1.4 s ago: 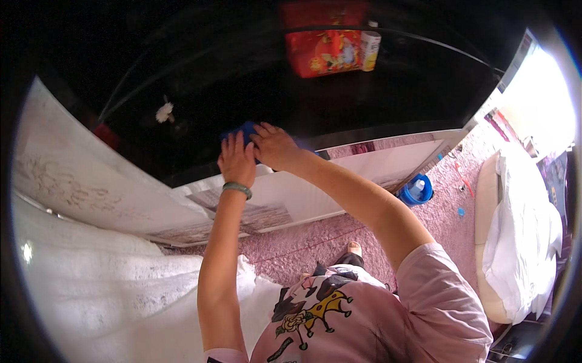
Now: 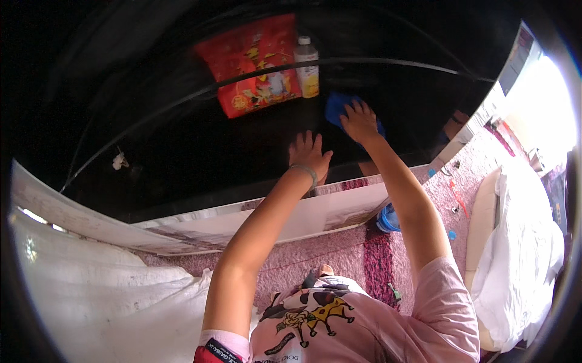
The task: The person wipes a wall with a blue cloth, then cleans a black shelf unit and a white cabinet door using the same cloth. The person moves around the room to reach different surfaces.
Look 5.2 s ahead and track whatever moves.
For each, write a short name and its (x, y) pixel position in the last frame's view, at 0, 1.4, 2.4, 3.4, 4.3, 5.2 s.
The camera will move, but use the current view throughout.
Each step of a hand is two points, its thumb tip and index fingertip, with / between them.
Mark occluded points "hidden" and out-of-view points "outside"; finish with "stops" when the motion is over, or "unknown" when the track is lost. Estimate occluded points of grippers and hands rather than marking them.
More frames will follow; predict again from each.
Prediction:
blue cloth: (350, 113) hidden (178, 147) (156, 200) (168, 204) (361, 159)
left hand: (329, 152)/(318, 135) (228, 171)/(213, 157) (230, 169)/(219, 159) (197, 231)/(183, 219) (167, 207)/(158, 201) (361, 169)/(356, 150)

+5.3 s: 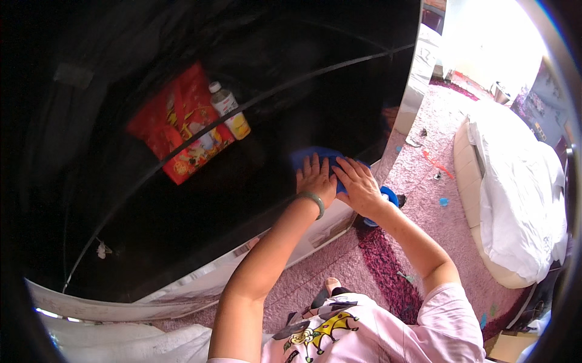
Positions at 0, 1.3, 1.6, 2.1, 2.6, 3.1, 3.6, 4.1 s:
blue cloth: (327, 166) (333, 157) (339, 165) (336, 166) (333, 166) (339, 164) (337, 164) (333, 165)
left hand: (330, 177)/(322, 158) (346, 167)/(338, 149) (342, 172)/(333, 154) (337, 171)/(327, 154) (337, 174)/(327, 156) (342, 170)/(332, 153) (337, 168)/(328, 149) (337, 169)/(331, 151)
right hand: (337, 196)/(334, 168) (353, 178)/(349, 159) (397, 159)/(391, 123) (450, 105)/(438, 70) (483, 89)/(470, 57) (503, 74)/(486, 47) (517, 62)/(496, 38) (359, 169)/(350, 152)

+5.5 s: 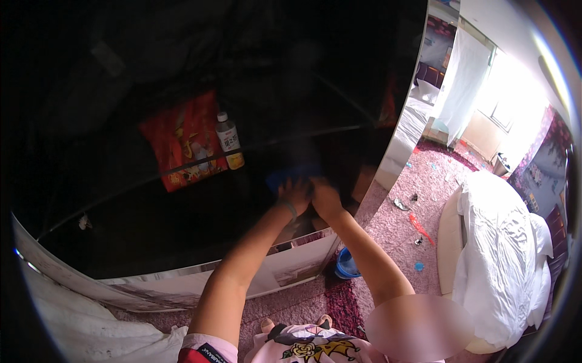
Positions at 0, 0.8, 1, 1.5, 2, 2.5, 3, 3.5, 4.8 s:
blue cloth: (293, 180) (316, 175) (323, 174) (341, 170) (350, 163) (333, 183) (319, 197) (296, 201) (125, 262)
left hand: (311, 199)/(308, 181) (314, 105)/(322, 103) (318, 133)/(324, 131) (345, 162)/(334, 157) (376, 177)/(358, 152) (326, 170)/(323, 160) (320, 214)/(325, 203) (301, 233)/(296, 213) (136, 282)/(127, 270)
right hand: (314, 193)/(311, 181) (310, 198)/(310, 191) (310, 197)/(308, 193) (305, 198)/(304, 193) (306, 196)/(306, 193) (306, 198)/(307, 196) (323, 201)/(321, 191) (295, 226)/(299, 207) (133, 283)/(127, 264)

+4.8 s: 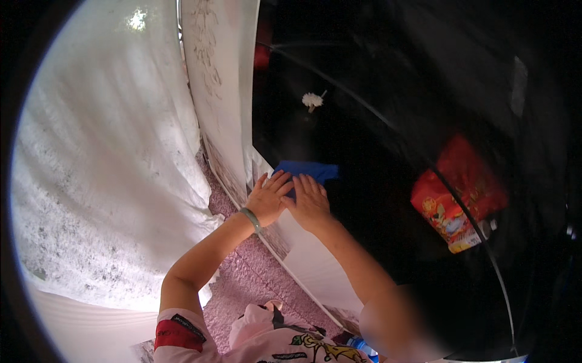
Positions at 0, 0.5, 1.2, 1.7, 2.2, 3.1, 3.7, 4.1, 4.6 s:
blue cloth: (302, 176) (283, 149) (337, 145) (339, 141) (350, 169) (331, 196) (283, 160) (296, 175) (356, 236)
left hand: (288, 200)/(293, 182) (279, 170)/(278, 153) (341, 162)/(340, 144) (345, 155)/(340, 136) (342, 191)/(347, 167) (323, 218)/(329, 193) (267, 187)/(268, 166) (286, 194)/(286, 170) (337, 254)/(349, 233)
right hand: (285, 198)/(299, 177) (275, 166)/(284, 152) (332, 140)/(335, 141) (335, 134)/(339, 130) (339, 162)/(348, 157) (320, 192)/(331, 183) (276, 173)/(273, 156) (297, 190)/(291, 171) (348, 253)/(359, 235)

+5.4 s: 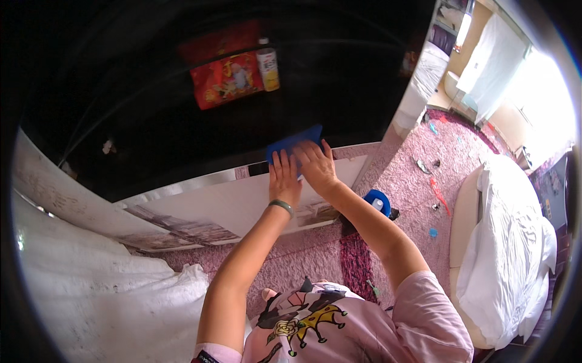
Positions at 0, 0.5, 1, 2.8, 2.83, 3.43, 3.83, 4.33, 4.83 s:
blue cloth: (294, 148) (352, 145) (380, 145) (375, 143) (375, 143) (369, 164) (357, 179) (346, 204) (333, 223)
left hand: (299, 181)/(290, 155) (348, 174)/(349, 150) (367, 166)/(373, 147) (370, 157)/(378, 142) (371, 158)/(379, 141) (366, 167)/(373, 154) (349, 190)/(356, 177) (338, 216)/(342, 203) (323, 232)/(326, 224)
right hand: (300, 165)/(296, 148) (360, 158)/(359, 148) (377, 163)/(386, 151) (372, 155)/(381, 141) (373, 155)/(382, 141) (372, 164)/(377, 158) (360, 188)/(361, 182) (348, 209)/(348, 204) (334, 225)/(335, 223)

